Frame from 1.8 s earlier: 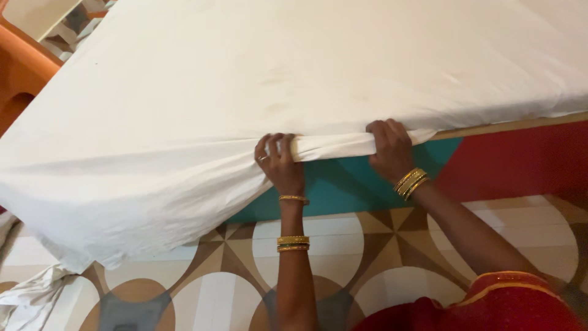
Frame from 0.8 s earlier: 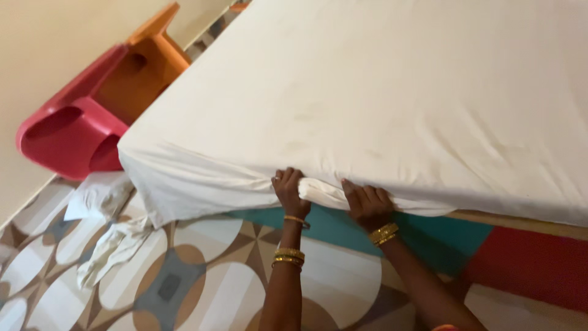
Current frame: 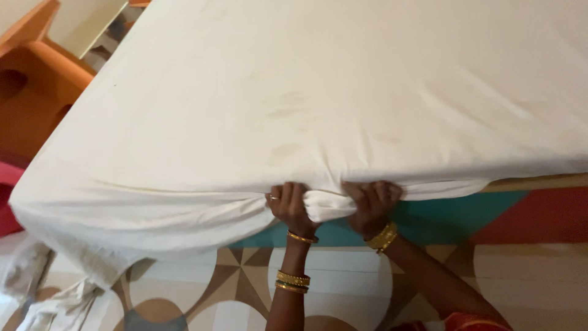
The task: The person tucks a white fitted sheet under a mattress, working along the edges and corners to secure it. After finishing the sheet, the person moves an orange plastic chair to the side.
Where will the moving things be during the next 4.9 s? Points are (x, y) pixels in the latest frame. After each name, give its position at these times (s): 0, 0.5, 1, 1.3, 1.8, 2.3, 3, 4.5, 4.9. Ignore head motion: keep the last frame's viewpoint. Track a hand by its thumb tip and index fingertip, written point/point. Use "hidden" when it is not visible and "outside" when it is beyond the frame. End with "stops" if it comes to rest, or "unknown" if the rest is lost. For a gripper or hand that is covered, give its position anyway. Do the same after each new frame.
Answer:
white fitted sheet: (285, 106) (295, 101) (306, 99) (298, 99) (314, 98) (306, 101) (297, 94) stops
left hand: (331, 201)/(305, 195) (355, 189)/(333, 179) (341, 186)/(344, 171) (329, 177)/(333, 170) (333, 176)/(337, 170) (349, 186)/(361, 174) (368, 191)/(370, 168) (370, 182)/(373, 166) (379, 182)/(375, 171)
right hand: (335, 200)/(346, 183) (358, 173)/(369, 169) (362, 174)/(373, 175) (348, 176)/(359, 180) (359, 182)/(366, 181) (360, 186)/(360, 170) (410, 178)/(407, 164) (386, 185)/(392, 166) (383, 184)/(387, 172)

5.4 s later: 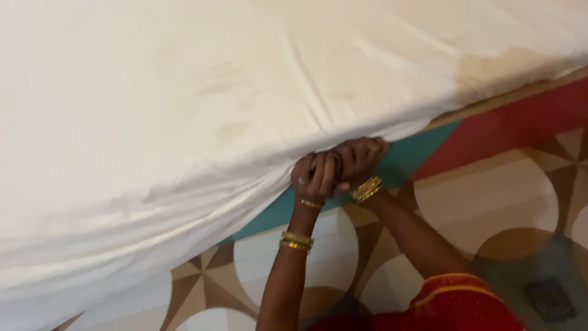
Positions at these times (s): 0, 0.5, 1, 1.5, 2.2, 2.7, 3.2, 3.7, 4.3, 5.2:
white fitted sheet: (221, 80) (204, 79) (213, 93) (201, 89) (209, 88) (198, 95) (192, 91) (224, 89) (205, 77) (199, 76)
left hand: (345, 179)/(329, 155) (332, 158)/(317, 135) (366, 160)/(364, 141) (386, 171)/(366, 146) (381, 164)/(363, 137) (386, 159)/(362, 133) (386, 161)/(363, 145) (394, 157)/(381, 135) (323, 167)/(315, 148) (331, 162)/(319, 143)
right hand: (329, 155)/(339, 152) (358, 153)/(346, 141) (377, 153)/(377, 136) (366, 146)/(370, 136) (374, 136)/(377, 129) (379, 147)/(396, 127) (392, 136)/(395, 126) (406, 130)/(412, 127) (331, 159)/(337, 146) (323, 144)/(329, 141)

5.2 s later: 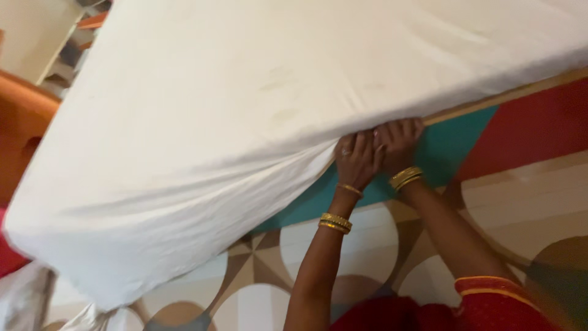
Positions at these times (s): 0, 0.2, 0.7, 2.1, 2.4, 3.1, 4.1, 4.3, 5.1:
white fitted sheet: (278, 78) (286, 79) (285, 84) (284, 82) (295, 74) (287, 80) (268, 95) (278, 104) (278, 84)
left hand: (382, 146)/(372, 130) (381, 161)/(375, 136) (309, 162)/(312, 153) (329, 155)/(321, 150) (343, 163)/(332, 144) (360, 157)/(347, 144) (333, 173)/(325, 154) (304, 178)/(297, 167) (274, 177)/(274, 167)
right hand: (376, 130)/(381, 128) (389, 125)/(391, 125) (350, 162)/(348, 151) (332, 148)/(336, 143) (344, 145)/(347, 140) (354, 149)/(358, 142) (343, 145)/(348, 145) (326, 167)/(327, 161) (303, 164)/(306, 161)

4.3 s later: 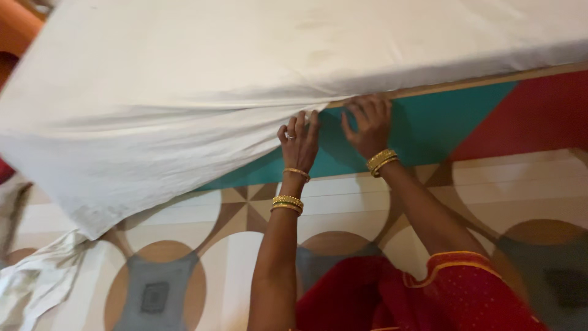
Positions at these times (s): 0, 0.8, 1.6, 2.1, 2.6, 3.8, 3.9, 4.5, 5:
white fitted sheet: (308, 39) (312, 16) (319, 19) (323, 20) (316, 19) (320, 19) (322, 16) (310, 30) (320, 16)
left hand: (318, 124)/(316, 110) (293, 116)/(296, 105) (309, 111)/(306, 112) (309, 119)/(297, 109) (300, 119)/(299, 109) (308, 122)/(312, 106) (312, 126)/(313, 107) (314, 135)/(311, 121) (320, 110)/(314, 107)
right hand: (346, 111)/(350, 104) (323, 108)/(327, 104) (331, 112)/(331, 109) (315, 118)/(320, 113) (321, 112)/(326, 111) (330, 114)/(329, 107) (329, 115)/(330, 106) (317, 137)/(321, 120) (321, 106)/(325, 105)

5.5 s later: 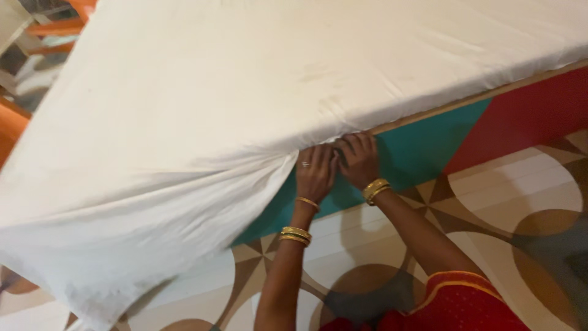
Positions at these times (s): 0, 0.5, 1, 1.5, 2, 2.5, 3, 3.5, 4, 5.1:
white fitted sheet: (294, 75) (303, 67) (291, 75) (288, 72) (296, 75) (286, 73) (286, 78) stops
left hand: (335, 158)/(327, 146) (351, 150)/(342, 138) (343, 155)/(330, 140) (333, 160)/(325, 141) (287, 168)/(283, 154) (278, 162)/(274, 156) (280, 178)/(277, 152) (257, 162)/(260, 153) (271, 166)/(264, 159) (268, 179)/(267, 165)
right hand: (337, 153)/(338, 141) (345, 146)/(349, 136) (332, 153)/(336, 138) (339, 140)/(342, 138) (296, 156)/(296, 149) (286, 164)/(292, 155) (295, 156)/(293, 149) (292, 158)/(290, 147) (291, 162)/(286, 157) (283, 174)/(278, 161)

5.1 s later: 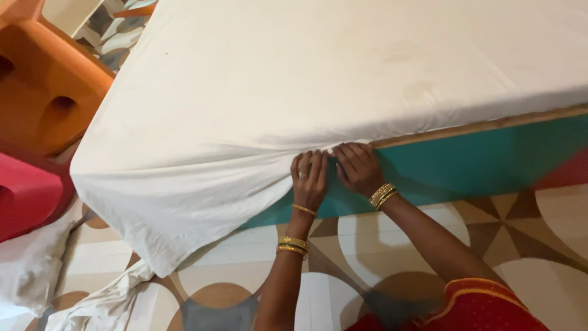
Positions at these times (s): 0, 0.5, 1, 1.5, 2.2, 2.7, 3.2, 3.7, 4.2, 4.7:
white fitted sheet: (360, 57) (366, 59) (352, 59) (353, 55) (359, 53) (358, 58) (357, 59) (358, 51) (349, 57) (374, 49)
left hand: (323, 165)/(323, 151) (329, 165)/(326, 152) (320, 144)/(315, 132) (348, 159)/(340, 143) (356, 157)/(343, 143) (359, 157)/(344, 141) (320, 172)/(310, 156) (314, 164)/(305, 152) (304, 173)/(301, 162) (316, 171)/(312, 161)
right hand: (339, 162)/(336, 148) (333, 153)/(337, 147) (320, 138)/(323, 133) (354, 157)/(353, 141) (350, 149)/(353, 141) (348, 144)/(351, 140) (322, 159)/(324, 154) (313, 170)/(316, 150) (304, 172)/(312, 155) (319, 165)/(325, 156)

